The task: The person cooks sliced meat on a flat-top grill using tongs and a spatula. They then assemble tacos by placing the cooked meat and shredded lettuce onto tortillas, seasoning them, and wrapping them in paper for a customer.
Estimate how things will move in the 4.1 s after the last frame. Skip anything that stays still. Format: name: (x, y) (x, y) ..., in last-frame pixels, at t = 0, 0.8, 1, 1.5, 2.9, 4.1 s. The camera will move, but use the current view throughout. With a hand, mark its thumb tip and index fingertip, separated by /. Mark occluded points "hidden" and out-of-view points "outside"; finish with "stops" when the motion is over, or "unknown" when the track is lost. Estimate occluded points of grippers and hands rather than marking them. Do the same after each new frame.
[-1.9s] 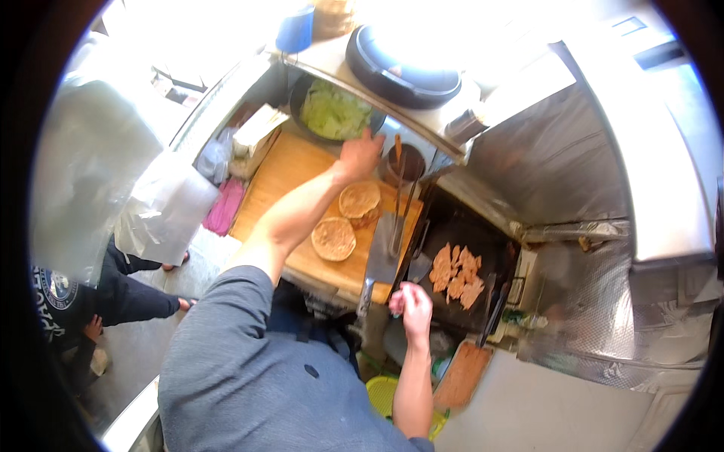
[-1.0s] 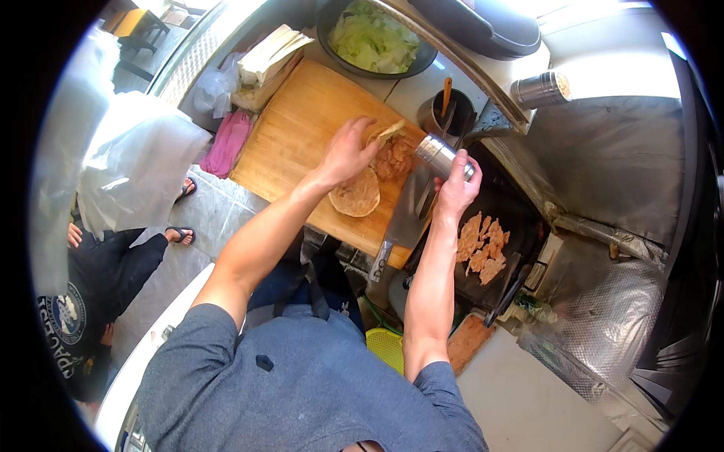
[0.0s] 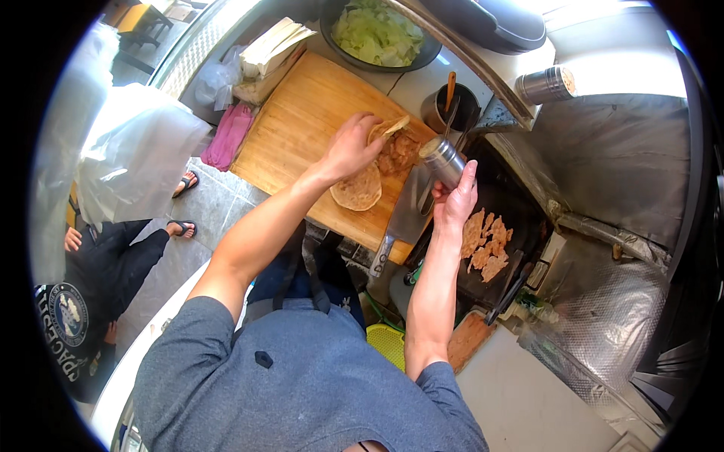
steel seasoning shaker (pale spice): (443, 163) (435, 169) (434, 107) (420, 92) stops
steel seasoning shaker (orange spice): (544, 85) (544, 85) (544, 85) (549, 90) (449, 151) (435, 168)
left hand: (382, 137)/(378, 118) (432, 178)/(439, 134) (437, 130)/(449, 91) (534, 113)/(549, 83) (383, 136)/(380, 112) (384, 133)/(378, 111)
right hand: (474, 162)/(459, 162) (471, 168)/(439, 162) (483, 179)/(451, 167) (466, 243)/(458, 235) (476, 150)/(462, 149) (451, 158)/(455, 159)

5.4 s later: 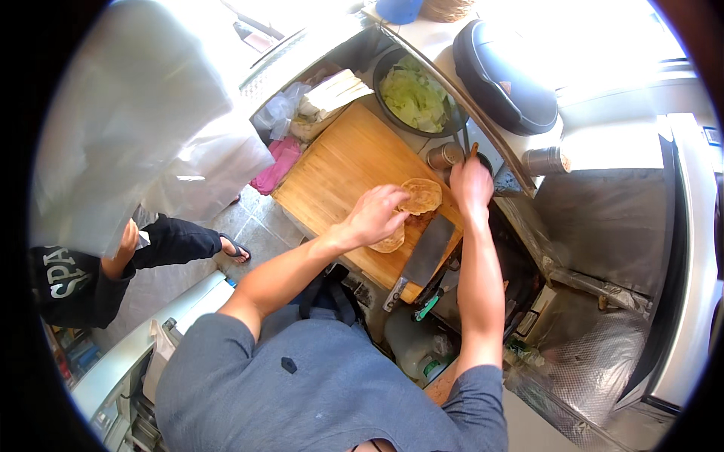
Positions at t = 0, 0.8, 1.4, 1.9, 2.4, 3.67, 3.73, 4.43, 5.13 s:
metal serving tongs: (465, 147) (463, 244) (452, 264) (457, 131) (475, 253) (447, 121) (453, 134) (459, 253) (471, 299)
lettuce pieces: hidden (464, 197) (440, 206) (440, 206) (461, 208) (429, 211) (439, 103) (429, 202) (429, 211)
left hand: (405, 214)/(407, 196) (418, 208)/(420, 192) (409, 210)/(417, 204) (387, 215)/(392, 202) (423, 204)/(423, 185) (390, 211)/(394, 193) (390, 210)/(394, 193) (411, 190)/(414, 178) (406, 183)/(413, 163)
right hand: (459, 162)/(467, 169) (453, 285)/(446, 285) (441, 300)/(435, 302) (474, 155)/(478, 157) (458, 290)/(451, 291) (452, 161)/(451, 169) (453, 172)/(449, 182) (432, 286)/(427, 289) (446, 309)/(452, 313)

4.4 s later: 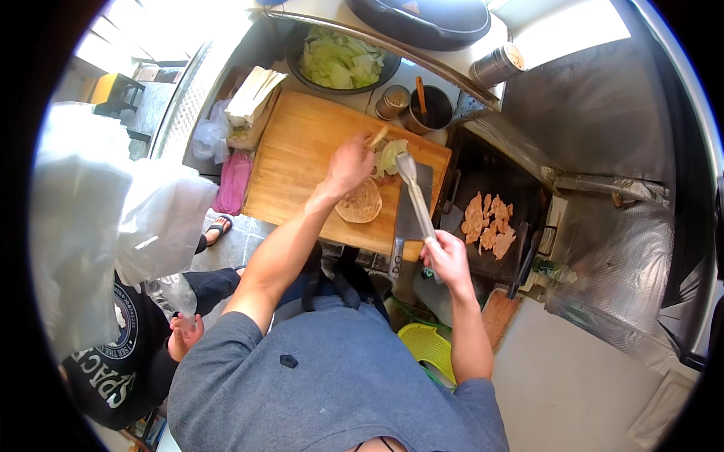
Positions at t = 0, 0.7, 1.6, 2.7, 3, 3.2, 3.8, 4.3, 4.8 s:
metal serving tongs: (419, 203) (470, 242) (473, 265) (473, 265) (473, 265) (473, 265) (468, 236) (417, 235) (406, 191)
white paper wrapper: hidden hidden hidden (359, 221) (375, 238) (375, 230) (348, 193) (361, 188) (348, 149)
left hand: (370, 151)/(370, 137) (361, 147)/(359, 124) (269, 105)/(279, 87) (376, 187)/(373, 179) (374, 211)/(378, 219) (375, 204)/(378, 215) (348, 158)/(347, 168) (385, 170)/(392, 165) (343, 119)/(346, 130)
right hand: (428, 238)/(424, 243) (457, 254)/(466, 255) (453, 254)/(468, 245) (398, 213)/(387, 211) (399, 221)/(397, 234) (405, 234)/(389, 223) (456, 255)/(472, 255) (428, 263)/(420, 265) (415, 220)/(411, 229)

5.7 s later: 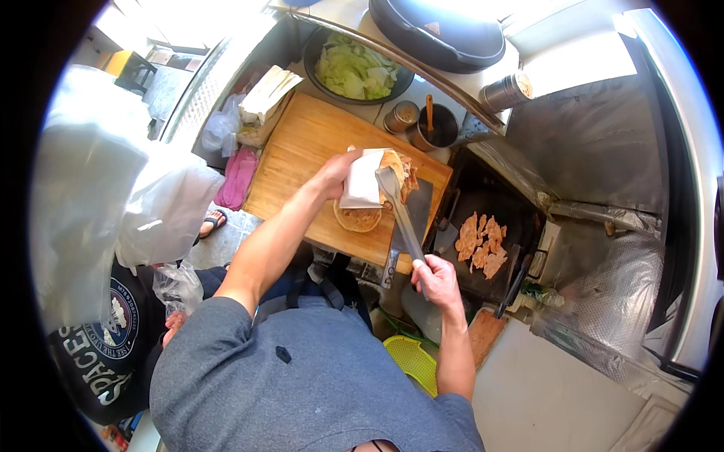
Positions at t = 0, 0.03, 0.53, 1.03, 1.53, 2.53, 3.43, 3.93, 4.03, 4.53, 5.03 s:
meat-filled flatbread: (390, 176) (391, 175) (378, 168) (371, 184) (379, 210) (207, 272) (169, 264) hidden hidden hidden hidden
metal serving tongs: (402, 218) (402, 217) (416, 216) (432, 170) hidden hidden hidden hidden hidden (425, 177) (425, 177)
metal grill tongs: (514, 282) (514, 282) (514, 282) (514, 282) (514, 282) (514, 282) (514, 282) (514, 282) (514, 282) (510, 270) (523, 269)
green-handled spatula: (426, 271) (426, 271) (426, 271) (426, 271) (426, 271) (426, 271) (426, 271) (426, 271) (426, 271) (443, 265) (485, 300)
white paper wrapper: (362, 180) (363, 178) (361, 176) (349, 188) (354, 216) (201, 276) (179, 273) hidden hidden hidden hidden
left hand: (362, 150)/(373, 158) (360, 150)/(372, 158) (354, 147)/(374, 152) (341, 156)/(365, 157) (322, 199)/(344, 197) (211, 275)/(212, 268) (163, 280)/(187, 258) (161, 258)/(177, 248) (177, 254)/(191, 253) (417, 283)/(420, 263) (463, 309)/(470, 295)
right hand: (416, 261)/(414, 272) (418, 262)/(416, 272) (432, 260)/(430, 270) (417, 196)/(436, 188) (369, 233)/(371, 209) (189, 299)/(177, 301) (201, 325)/(179, 301) (439, 297)/(446, 286) (456, 307)/(465, 299) (499, 291)/(503, 297) (517, 287)/(510, 287)

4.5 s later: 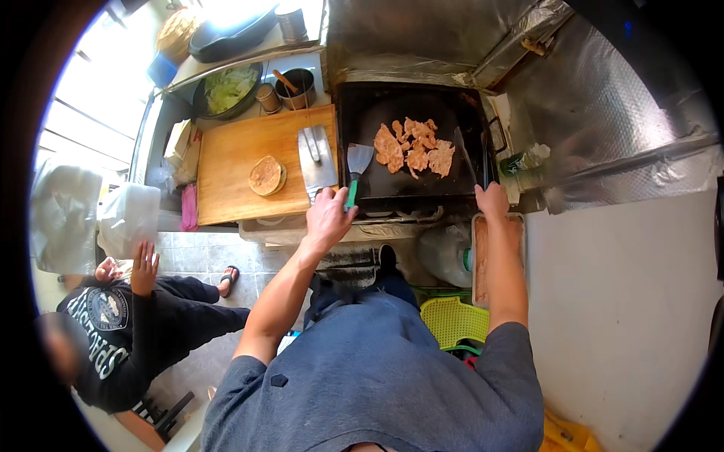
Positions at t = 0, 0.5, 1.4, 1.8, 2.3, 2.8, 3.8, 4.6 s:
metal grill tongs: (476, 160) (486, 149) (485, 183) (421, 189) (403, 144) (468, 175) (449, 166) (432, 174)
green-handled spatula: (355, 175) (436, 191) (397, 102) (382, 144) (386, 154) (408, 158) (419, 144) (412, 138)
sliced meat pieces: (413, 148) (413, 148) (413, 148) (413, 148) (413, 142) (416, 145) (428, 145) (419, 144)
left hand: (351, 210)/(343, 190) (420, 214)/(426, 199) (391, 105)/(384, 99) (361, 153)/(364, 141) (366, 165)/(365, 155) (390, 181)/(392, 166) (406, 148)/(411, 142) (399, 147)/(398, 138)
right hand: (475, 186)/(488, 192) (487, 168)/(485, 176) (480, 209)/(476, 208) (429, 208)/(432, 205) (414, 167)/(418, 165) (475, 197)/(481, 197) (456, 193)/(460, 194) (444, 206)/(448, 203)

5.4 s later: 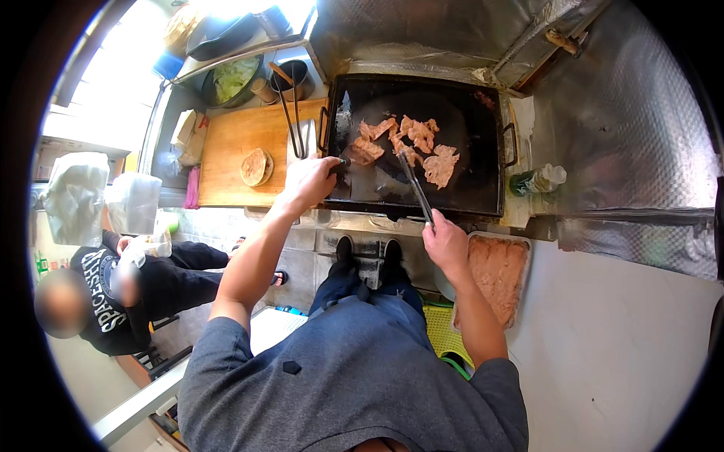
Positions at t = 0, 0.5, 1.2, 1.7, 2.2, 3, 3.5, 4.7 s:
metal grill tongs: (416, 188) (447, 210) (450, 205) (470, 181) (457, 186) (479, 212) (456, 170) (439, 149)
green-handled spatula: (343, 164) (382, 171) (368, 163) (357, 138) (379, 160) (395, 148) (404, 142) (400, 116)
left hand: (335, 175)/(338, 160) (359, 186)/(369, 172) (345, 182)/(354, 166) (341, 167)/(345, 149) (362, 177)/(368, 164) (416, 119)/(415, 110) (383, 170)/(390, 150) (385, 124)/(386, 119)
right hand: (427, 225)/(432, 220) (454, 237)/(455, 238) (464, 231)/(471, 220) (474, 213)/(474, 212) (467, 217)/(476, 216) (472, 246)/(474, 241) (458, 199)/(464, 198) (441, 175)/(447, 175)

